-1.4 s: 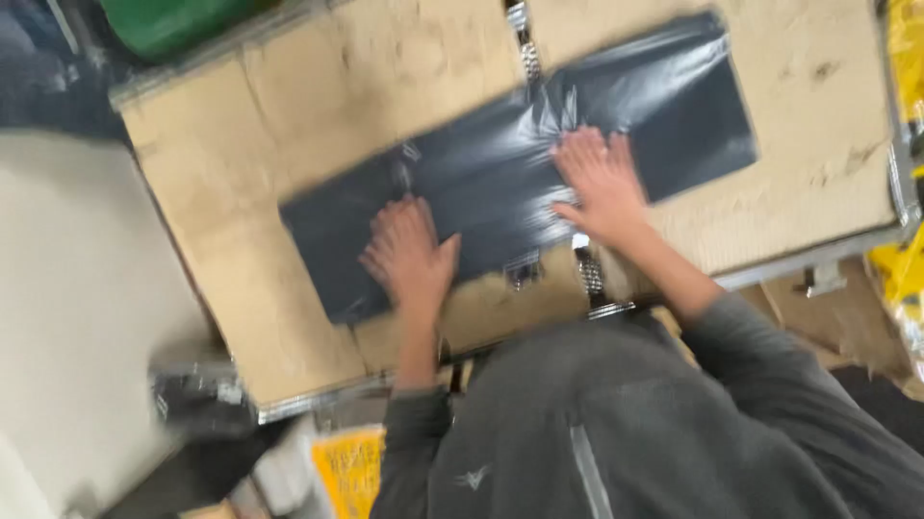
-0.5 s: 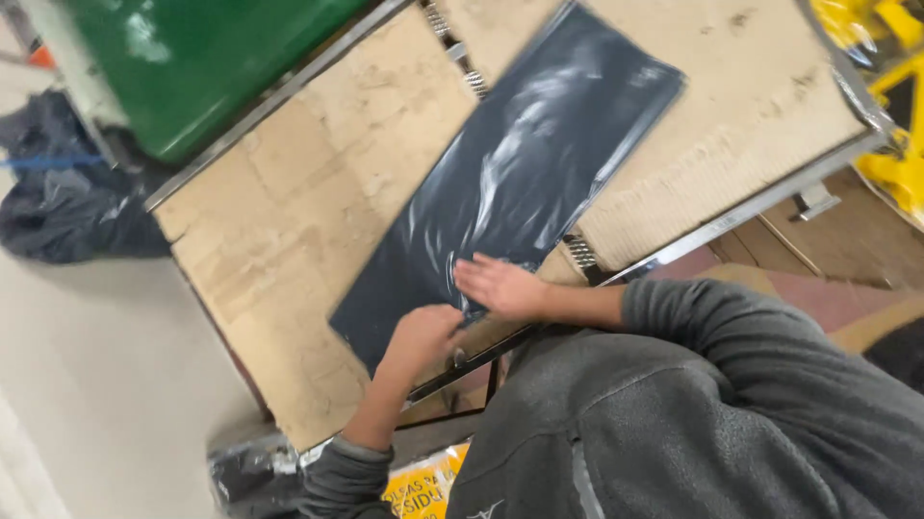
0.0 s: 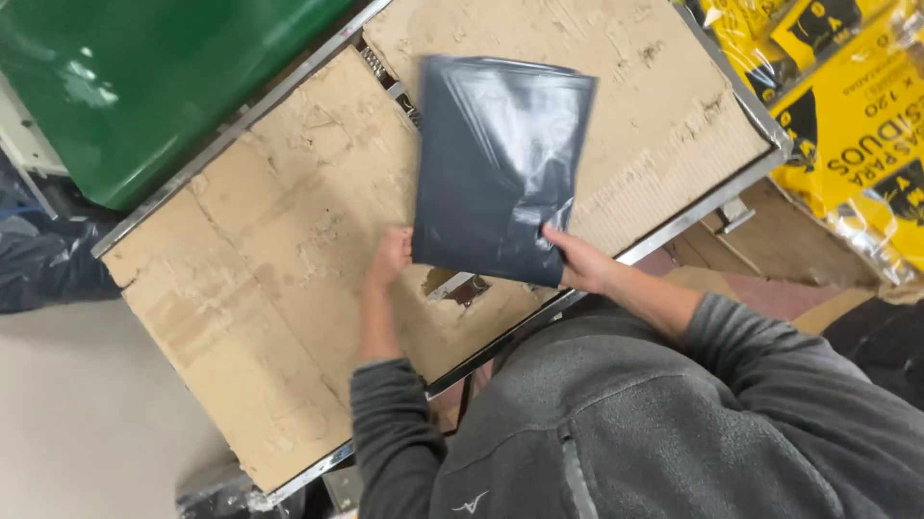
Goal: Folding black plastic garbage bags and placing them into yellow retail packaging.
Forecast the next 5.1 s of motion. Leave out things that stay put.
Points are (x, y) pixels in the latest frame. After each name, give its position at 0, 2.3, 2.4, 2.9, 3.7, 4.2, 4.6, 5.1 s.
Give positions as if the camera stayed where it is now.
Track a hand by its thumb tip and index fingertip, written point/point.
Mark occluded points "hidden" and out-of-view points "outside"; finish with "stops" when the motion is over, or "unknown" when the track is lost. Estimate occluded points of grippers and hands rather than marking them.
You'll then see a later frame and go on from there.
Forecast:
black garbage bag bundle: (498, 170) hidden (464, 226) (501, 238) (389, 295) (353, 358) (365, 381) (481, 319)
yellow printed packaging sleeve: hidden outside outside (297, 336) (239, 370) (207, 356) (253, 339) (411, 287)
left hand: (418, 229)/(425, 238) outside outside (346, 295)/(330, 286) (325, 400)/(314, 407) (280, 421)/(264, 416) (320, 427)/(303, 409) (422, 381)/(422, 361)

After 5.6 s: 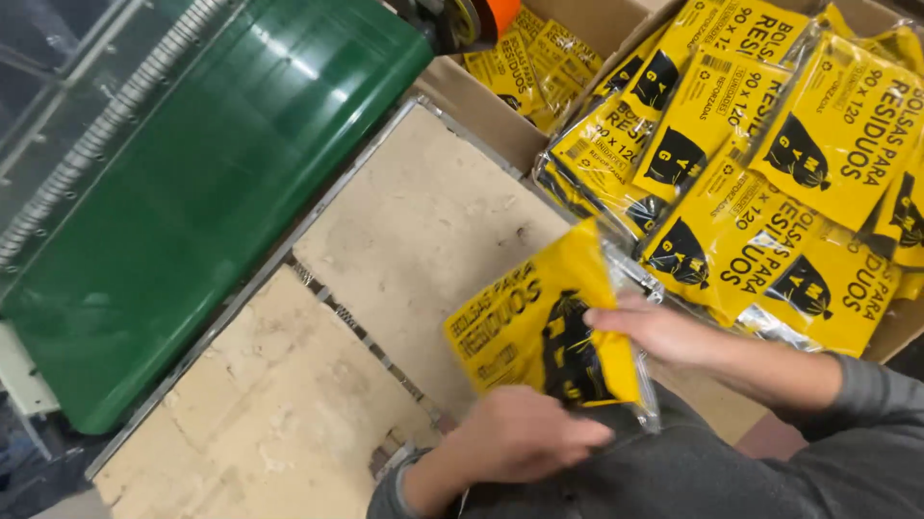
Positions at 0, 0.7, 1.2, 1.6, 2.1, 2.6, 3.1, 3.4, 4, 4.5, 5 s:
yellow printed packaging sleeve: (549, 329) (461, 146) (461, 146) (461, 146) (461, 146) (461, 146) (461, 146) (461, 146) (461, 146) hidden hidden
black garbage bag bundle: hidden (152, 79) (221, 193) (185, 442) outside (285, 367) (302, 413) (315, 422) (365, 364) (357, 381) (379, 376)
left hand: (569, 443)/(588, 428) (317, 313)/(316, 309) (247, 310)/(257, 283) outside outside outside outside (356, 505)/(326, 500) (263, 362)/(251, 355) (149, 471)/(213, 422) (229, 424)/(211, 415)
right hand: (595, 320)/(591, 331) outside (619, 213)/(619, 215) (430, 328)/(414, 290) (509, 427)/(499, 424) (441, 248)/(450, 259) (529, 326)/(541, 324) (471, 433)/(455, 400) (375, 186)/(386, 161) (450, 226)/(441, 224) (404, 214)/(395, 206)

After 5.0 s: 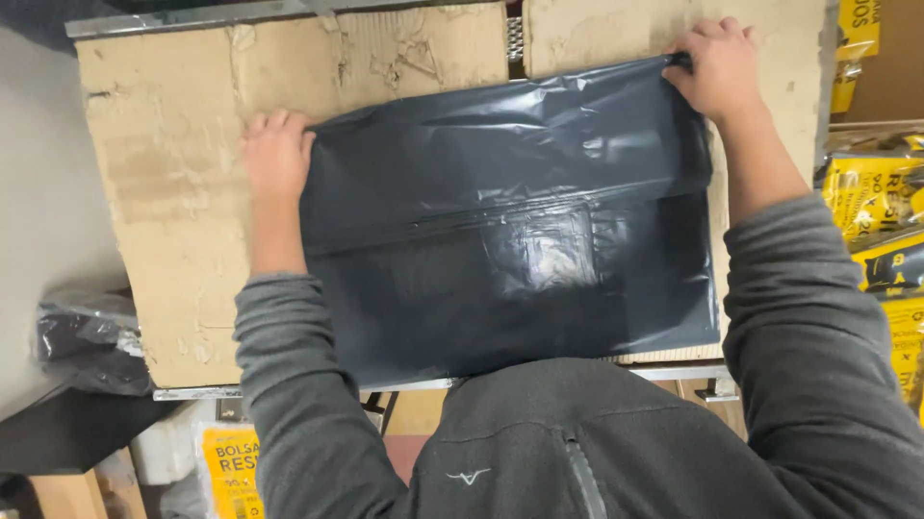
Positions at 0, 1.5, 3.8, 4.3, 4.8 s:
yellow printed packaging sleeve: (234, 473) (234, 473) (270, 507) (272, 517) (253, 466)
left hand: (317, 144)/(304, 119) (379, 340)/(371, 320) (360, 462)/(348, 459) (348, 476)/(346, 476) (268, 425)/(268, 413)
right hand: (672, 74)/(676, 56) (488, 309)/(483, 259) unknown

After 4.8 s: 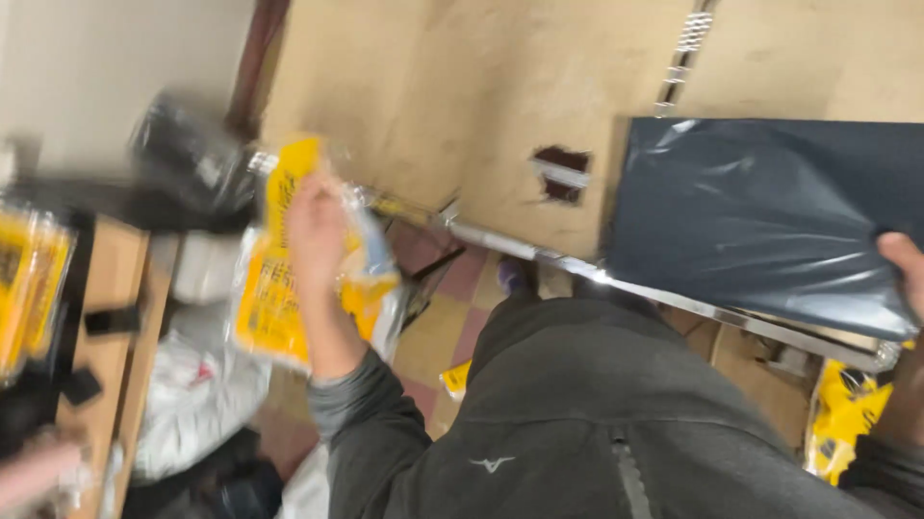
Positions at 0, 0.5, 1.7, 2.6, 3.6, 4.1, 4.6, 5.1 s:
black garbage bag bundle: hidden (843, 318) (743, 213) (710, 286) hidden hidden hidden hidden
yellow printed packaging sleeve: (321, 223) (718, 5) (730, 2) (734, 170) outside outside stops
left hand: (343, 200)/(347, 189) (742, 126)/(744, 118) (665, 113)/(674, 85) (642, 246)/(678, 225) outside outside outside (430, 134)/(436, 117)

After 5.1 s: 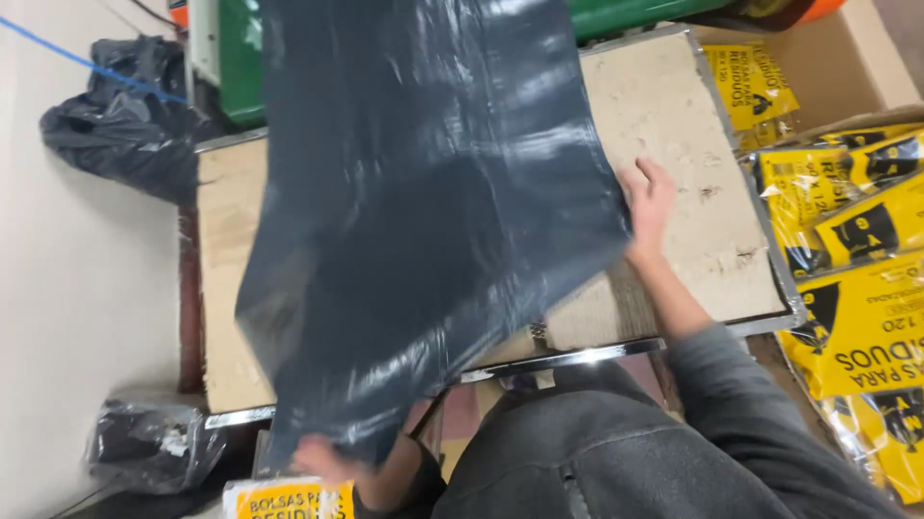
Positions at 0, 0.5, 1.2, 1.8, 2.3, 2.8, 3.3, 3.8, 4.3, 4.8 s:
black garbage bag bundle: (426, 209) (436, 221) (477, 232) (482, 229) (523, 246) (518, 256) (517, 219) (527, 223) (520, 238) (540, 268)
left hand: (340, 361)/(343, 344) (281, 136)/(265, 125) (341, 397)/(336, 404) (500, 190)/(481, 154) (298, 200)/(359, 196) (321, 211)/(321, 193) (318, 219)/(311, 218) (464, 257)/(462, 241) (412, 308)/(371, 277) (493, 352)/(490, 347)
right hand: (615, 209)/(629, 182) (649, 201)/(640, 201) (694, 314)/(701, 315) (595, 58)/(612, 39) (650, 138)/(658, 106) (659, 131)/(654, 124) unknown

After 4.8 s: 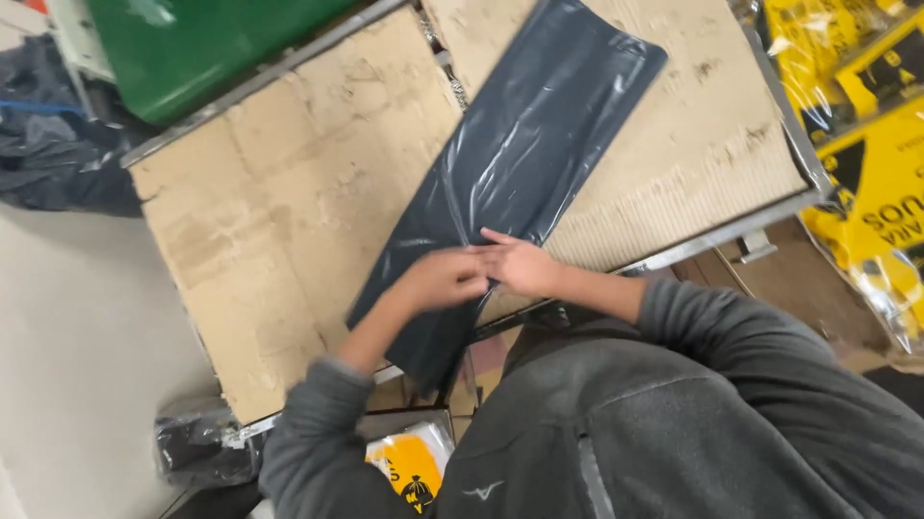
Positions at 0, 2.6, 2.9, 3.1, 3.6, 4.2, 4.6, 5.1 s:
black garbage bag bundle: (508, 185) hidden (620, 208) (685, 205) (741, 211) (701, 196) (608, 196) (569, 230)
yellow printed packaging sleeve: (404, 470) (330, 514) (287, 480) (342, 260) (506, 102) (496, 116) (467, 89) (498, 75)
left hand: (478, 282)/(475, 278) (354, 517)/(351, 510) (291, 448)/(280, 444) (442, 201)/(446, 189) (570, 161)/(562, 140) (555, 180)/(550, 172) (493, 212)/(480, 190) (471, 221)/(466, 191)

